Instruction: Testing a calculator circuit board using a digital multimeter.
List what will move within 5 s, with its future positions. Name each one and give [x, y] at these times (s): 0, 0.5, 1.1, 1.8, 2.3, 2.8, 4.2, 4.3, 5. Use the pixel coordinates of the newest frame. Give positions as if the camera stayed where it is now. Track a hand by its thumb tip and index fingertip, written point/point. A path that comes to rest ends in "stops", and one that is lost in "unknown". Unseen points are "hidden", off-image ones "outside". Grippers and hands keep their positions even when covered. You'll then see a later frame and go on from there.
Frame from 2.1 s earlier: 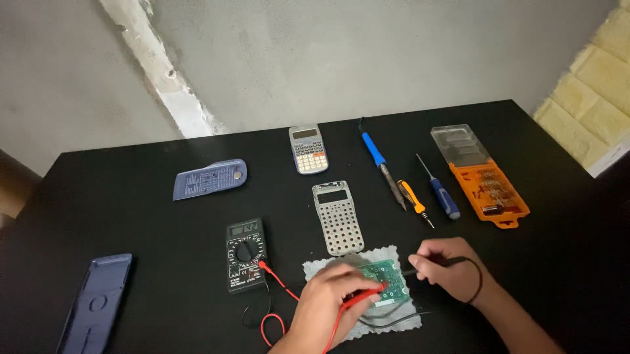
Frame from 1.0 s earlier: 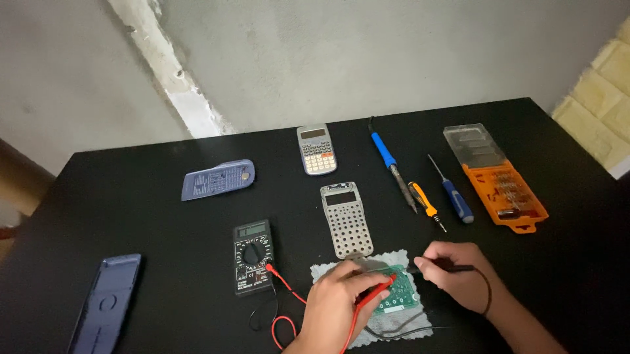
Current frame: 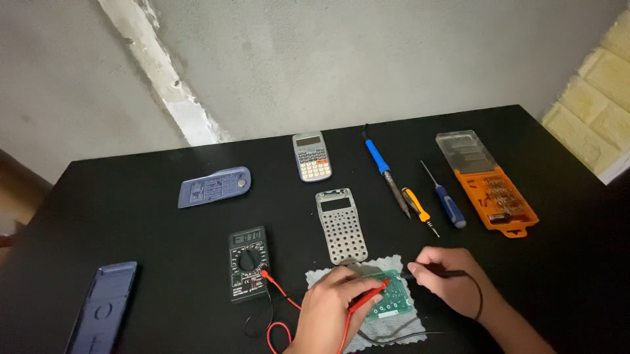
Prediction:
red multimeter probe: [369, 296] [370, 295] [369, 295] [368, 293] [368, 294] [368, 295] [368, 296] [369, 297] [340, 292]
left hand: [377, 301]/[381, 287] [375, 300]/[380, 287] [375, 300]/[379, 286] [373, 299]/[380, 285] [373, 299]/[379, 285] [375, 299]/[380, 286] [373, 301]/[378, 287] [374, 301]/[379, 287] [349, 296]/[354, 278]

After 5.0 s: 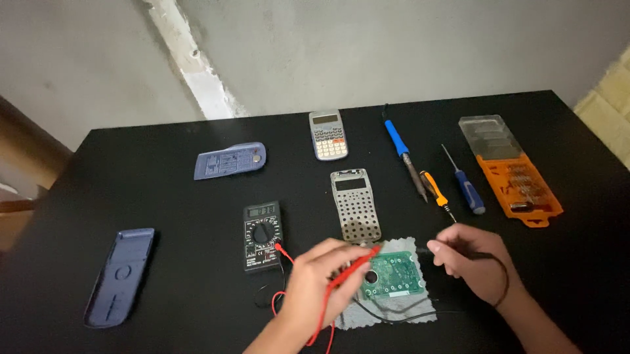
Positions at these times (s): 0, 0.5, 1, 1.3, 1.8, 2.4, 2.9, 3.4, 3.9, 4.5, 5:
red multimeter probe: [354, 266] [352, 305] [351, 306] [304, 302] [313, 328] [312, 320] hidden hidden hidden hidden hidden
black multimeter probe: [457, 254] [421, 290] [423, 292] [445, 261] [458, 295] [472, 331] [471, 326] stops
green calculator circuit board: [382, 275] [382, 275] [382, 275] [382, 275] [382, 275] [382, 275] [382, 275] [382, 285] [384, 290] [379, 267] [377, 289]
left hand: [363, 271]/[369, 253] [360, 313]/[365, 299] [359, 316]/[365, 301] [323, 291]/[332, 290] [296, 347]/[325, 310] [316, 318]/[309, 292] [347, 323]/[334, 279] [346, 308]/[342, 256] [343, 315]/[344, 262] [329, 277]/[340, 267] [336, 323]/[336, 316]
right hand: [434, 247]/[436, 256] [409, 297]/[412, 296] [411, 298]/[414, 297] [451, 254]/[450, 258] [460, 352]/[423, 301] [463, 324]/[478, 326] [437, 302]/[430, 267] [422, 299]/[405, 254] [421, 275]/[413, 267] [426, 261]/[420, 256] [433, 322]/[421, 311]

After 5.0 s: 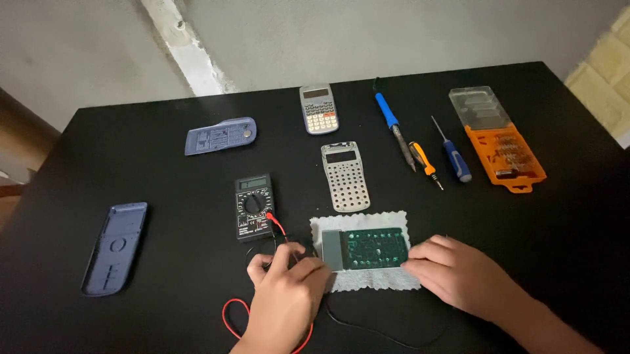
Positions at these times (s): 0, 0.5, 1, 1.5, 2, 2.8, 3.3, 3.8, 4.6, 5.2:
red multimeter probe: hidden hidden [284, 289] [272, 305] [318, 269] [346, 260] stops
black multimeter probe: [452, 278] [452, 278] [452, 278] [452, 282] [431, 234] [414, 231] stops
left hand: [325, 281]/[326, 275] [337, 293]/[334, 282] [254, 312]/[273, 287] [262, 301]/[262, 279] [341, 263]/[344, 247] [362, 259]/[363, 249] stops
right hand: [418, 280]/[408, 270] [415, 291]/[407, 282] [474, 279]/[455, 273] [477, 289]/[455, 281] [405, 238]/[413, 235] [393, 228]/[407, 239] [391, 229]/[404, 242] [394, 231]/[405, 242] stops

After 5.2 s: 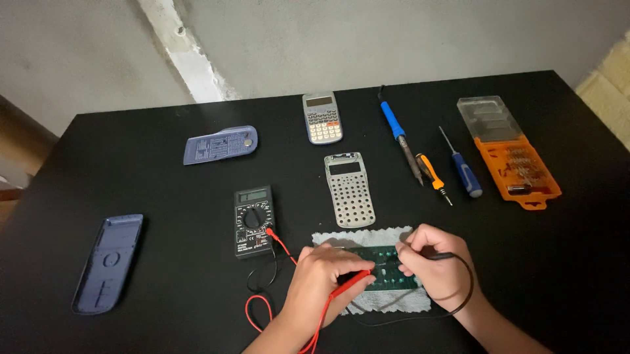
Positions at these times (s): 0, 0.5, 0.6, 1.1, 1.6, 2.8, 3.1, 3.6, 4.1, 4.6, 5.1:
black multimeter probe: [418, 259] [418, 258] [418, 258] [422, 255] [417, 254] [418, 256] [421, 255] [419, 263] [419, 265] [420, 264] [447, 249]
left hand: [370, 285]/[372, 273] [369, 284]/[372, 273] [369, 284]/[372, 274] [368, 279]/[370, 266] [363, 275]/[368, 260] [365, 277]/[373, 262] [365, 277]/[373, 261] [362, 298]/[373, 284] [363, 301]/[376, 287] [363, 300]/[376, 287] [370, 280]/[381, 263]
right hand: [400, 253]/[412, 263] [400, 251]/[411, 263] [400, 251]/[410, 263] [401, 243]/[411, 255] [397, 245]/[406, 256] [396, 249]/[406, 256] [400, 247]/[408, 256] [403, 255]/[420, 270] [403, 256]/[420, 272] [404, 255]/[420, 271] [431, 233]/[444, 253]

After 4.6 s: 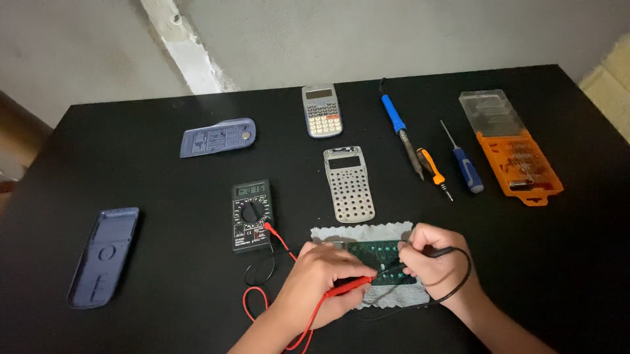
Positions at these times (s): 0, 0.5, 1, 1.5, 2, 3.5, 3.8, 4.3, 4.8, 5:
red multimeter probe: [349, 286] [357, 273] [383, 263] [382, 263] [382, 264] [382, 266] stops
black multimeter probe: [418, 258] [446, 242] stops
left hand: [362, 293]/[374, 280] [369, 273]/[380, 256] [392, 264]/[400, 250] [394, 264]/[400, 253] [393, 263]/[401, 252] [392, 270]/[401, 258] [392, 270]/[402, 259] [394, 274]/[401, 266] stops
right hand: [403, 249]/[418, 264] [431, 226]/[443, 246] [436, 228]/[446, 246] [434, 228]/[445, 244] [433, 229]/[442, 243] [436, 233]/[444, 247] stops

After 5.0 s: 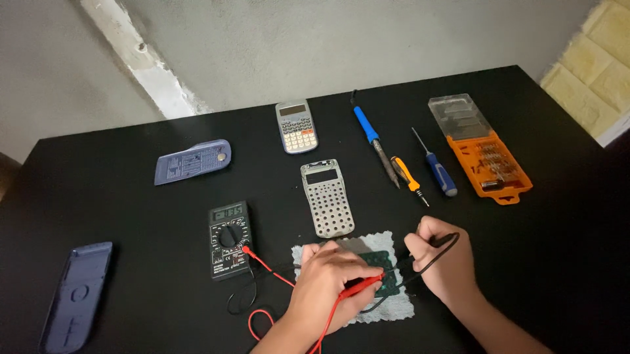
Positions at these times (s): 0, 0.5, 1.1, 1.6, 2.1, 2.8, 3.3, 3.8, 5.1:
black multimeter probe: [425, 251] [428, 256] [425, 257] [426, 257] [422, 263] [422, 261] [420, 260] [415, 247] [414, 247]
left hand: [374, 291]/[381, 281] [377, 295]/[384, 284] [376, 299]/[383, 289] [374, 299]/[383, 289] [375, 303]/[382, 298] [374, 305]/[380, 298] [375, 303]/[381, 296] [367, 280]/[372, 266] [368, 280]/[373, 268]
right hand: [413, 245]/[424, 256] [412, 246]/[424, 258] [411, 247]/[425, 261] [412, 247]/[425, 260] [408, 253]/[421, 267] [407, 252]/[423, 264] [406, 253]/[419, 265] [398, 236]/[410, 248] [400, 237]/[410, 249]

